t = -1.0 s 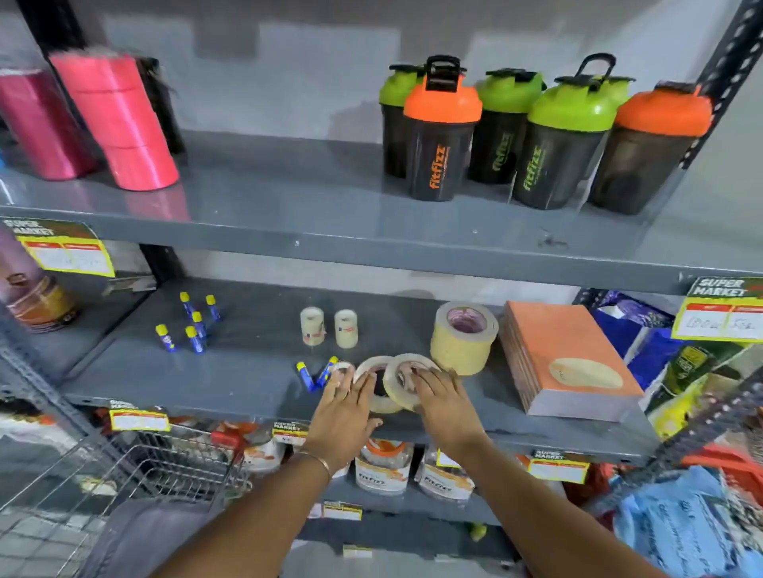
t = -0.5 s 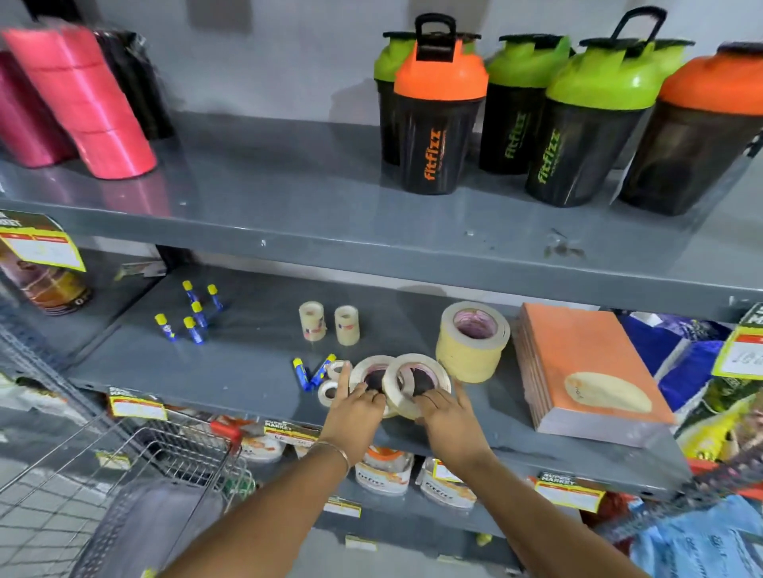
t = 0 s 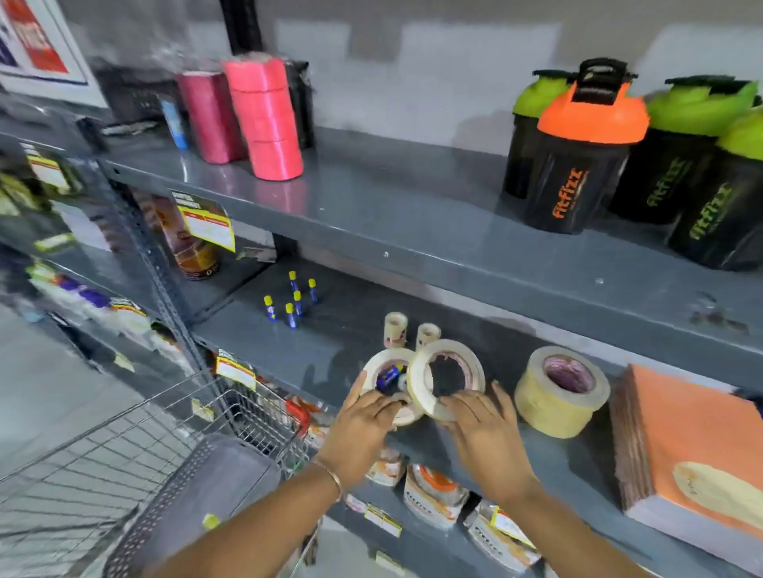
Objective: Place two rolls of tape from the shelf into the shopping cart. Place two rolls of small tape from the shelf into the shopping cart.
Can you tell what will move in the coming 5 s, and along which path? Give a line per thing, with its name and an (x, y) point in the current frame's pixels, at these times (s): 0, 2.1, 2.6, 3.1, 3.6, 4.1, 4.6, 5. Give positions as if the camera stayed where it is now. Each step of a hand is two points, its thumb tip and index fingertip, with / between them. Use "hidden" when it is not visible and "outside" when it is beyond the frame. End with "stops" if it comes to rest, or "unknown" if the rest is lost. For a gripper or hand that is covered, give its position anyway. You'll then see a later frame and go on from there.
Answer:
large masking tape roll: (391, 386) outside outside stops
large masking tape roll: (446, 379) (231, 518) stops
small tape roll: (393, 404) (393, 404) (393, 404) (397, 404) (401, 404) (358, 389) (143, 496) (141, 551)
small tape roll: (406, 383) (406, 383) (406, 383) (405, 383) (404, 382) (383, 372) (183, 460) (170, 523)
left hand: (374, 433)/(396, 410) outside (186, 506)/(191, 487) (333, 389)/(344, 375) (386, 413)/(395, 400) (349, 403)/(346, 396) (149, 499)/(138, 506) (142, 548)/(136, 556)
right hand: (451, 428)/(444, 406) (227, 534)/(230, 526) (198, 484)/(190, 481) (367, 390)/(360, 382) (413, 396)/(403, 379) (373, 385)/(376, 380) (167, 470)/(173, 457) (162, 526)/(151, 513)

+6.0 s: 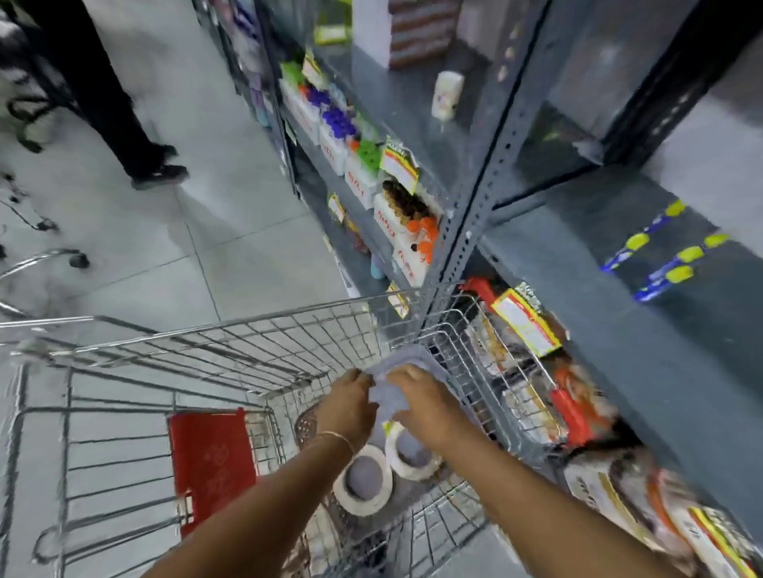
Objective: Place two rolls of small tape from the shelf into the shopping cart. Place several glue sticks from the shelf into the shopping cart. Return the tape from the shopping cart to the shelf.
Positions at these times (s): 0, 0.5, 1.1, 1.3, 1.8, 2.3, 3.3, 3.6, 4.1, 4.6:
large masking tape roll: (362, 480) (362, 480) (362, 480) (362, 480) (362, 480) (362, 480) (373, 468) (367, 472) (368, 450) (384, 404)
large masking tape roll: (414, 450) (414, 450) (414, 450) (414, 450) (414, 450) (414, 450) (416, 448) (415, 447) (414, 427) (467, 412)
blue glue stick with yellow cap: outside outside outside outside (468, 349) (379, 385) (362, 418) stops
blue glue stick with yellow cap: outside outside outside outside (544, 348) (406, 378) (370, 417) stops
left hand: (372, 402)/(374, 383) (669, 450)/(692, 431) outside outside (503, 368)/(490, 369) (384, 397)/(378, 406) (395, 487)/(365, 434) (397, 491)/(367, 439) (394, 473)/(362, 416) (402, 450)/(387, 361)
right hand: (398, 414)/(387, 377) (743, 512)/(726, 473) outside outside (560, 372)/(565, 355) (394, 386)/(405, 385) (421, 460)/(400, 414) (414, 481)/(397, 418) (412, 462)/(399, 391) (466, 474)/(489, 364)

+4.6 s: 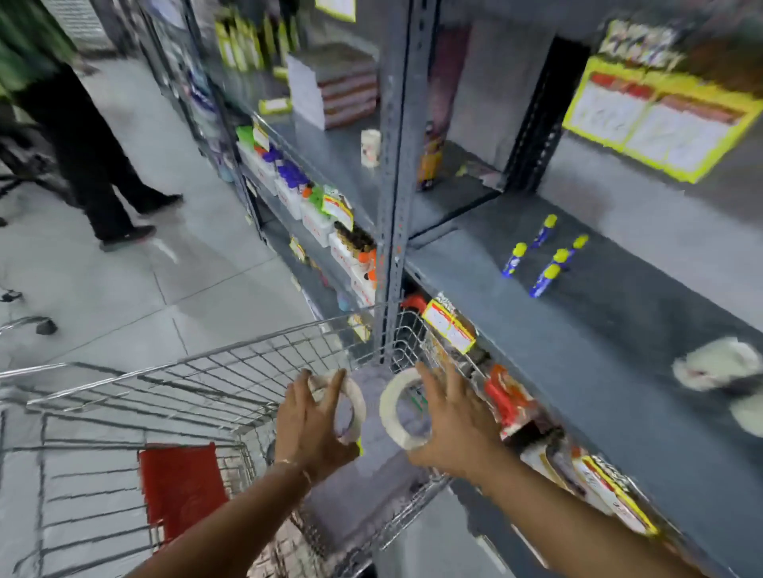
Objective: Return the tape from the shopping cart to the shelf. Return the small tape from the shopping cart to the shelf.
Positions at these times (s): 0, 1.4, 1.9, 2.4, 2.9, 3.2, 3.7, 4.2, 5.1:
large masking tape roll: (337, 408) outside outside outside outside outside stops
large masking tape roll: (412, 408) outside outside outside stops
small tape roll: (316, 437) (316, 437) (316, 437) (316, 437) (316, 437) (316, 437) (316, 437) (316, 437) (319, 420)
left hand: (355, 445)/(338, 370) outside outside outside outside outside (377, 414)/(375, 423) (294, 462)/(302, 433) (303, 450)/(300, 432)
right hand: (407, 456)/(421, 361) outside outside outside outside outside (471, 414)/(457, 388) (338, 443)/(326, 430) (328, 422)/(318, 406)

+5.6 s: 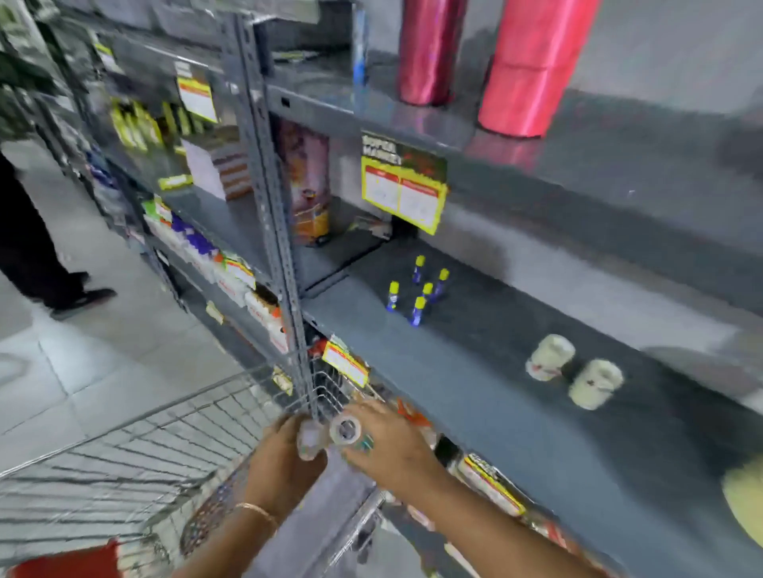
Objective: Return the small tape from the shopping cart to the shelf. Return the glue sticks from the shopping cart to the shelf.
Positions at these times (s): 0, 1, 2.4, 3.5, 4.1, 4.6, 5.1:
small tape roll: (311, 437) (560, 345) (569, 356) stops
small tape roll: (346, 430) (634, 374) (640, 378) hidden hidden hidden (620, 371)
blue glue stick with yellow cap: hidden hidden hidden hidden (234, 512) (283, 395) (382, 323)
blue glue stick with yellow cap: hidden hidden hidden hidden (245, 508) (299, 392) (408, 330)
left hand: (322, 452)/(315, 425) (586, 362)/(578, 338) (555, 372)/(529, 325) (237, 522)/(238, 523) (240, 512)/(239, 510) (289, 403)/(289, 397) (388, 330)/(382, 334)
right hand: (348, 446)/(340, 413) (627, 391)/(634, 382) (598, 387)/(629, 358) (272, 507)/(265, 510) (250, 520)/(246, 511) (294, 414)/(293, 396) (417, 337)/(416, 336)

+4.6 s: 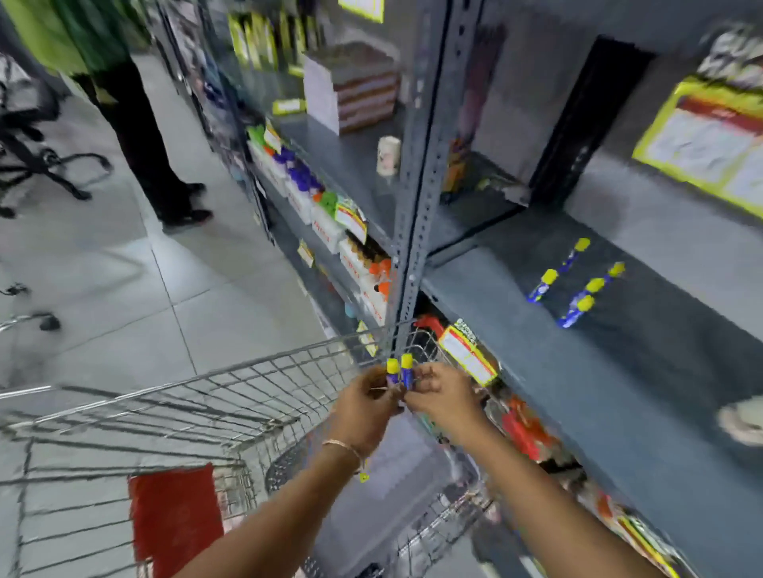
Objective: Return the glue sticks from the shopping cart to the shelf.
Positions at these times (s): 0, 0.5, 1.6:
blue glue stick with yellow cap: (392, 373) (549, 323) (544, 296)
blue glue stick with yellow cap: (407, 371) (584, 338) (578, 322)
left hand: (400, 386)/(401, 379) (555, 335)/(548, 340) (547, 318)/(539, 304)
right hand: (404, 399)/(406, 378) (596, 353)/(597, 352) (560, 337)/(568, 335)

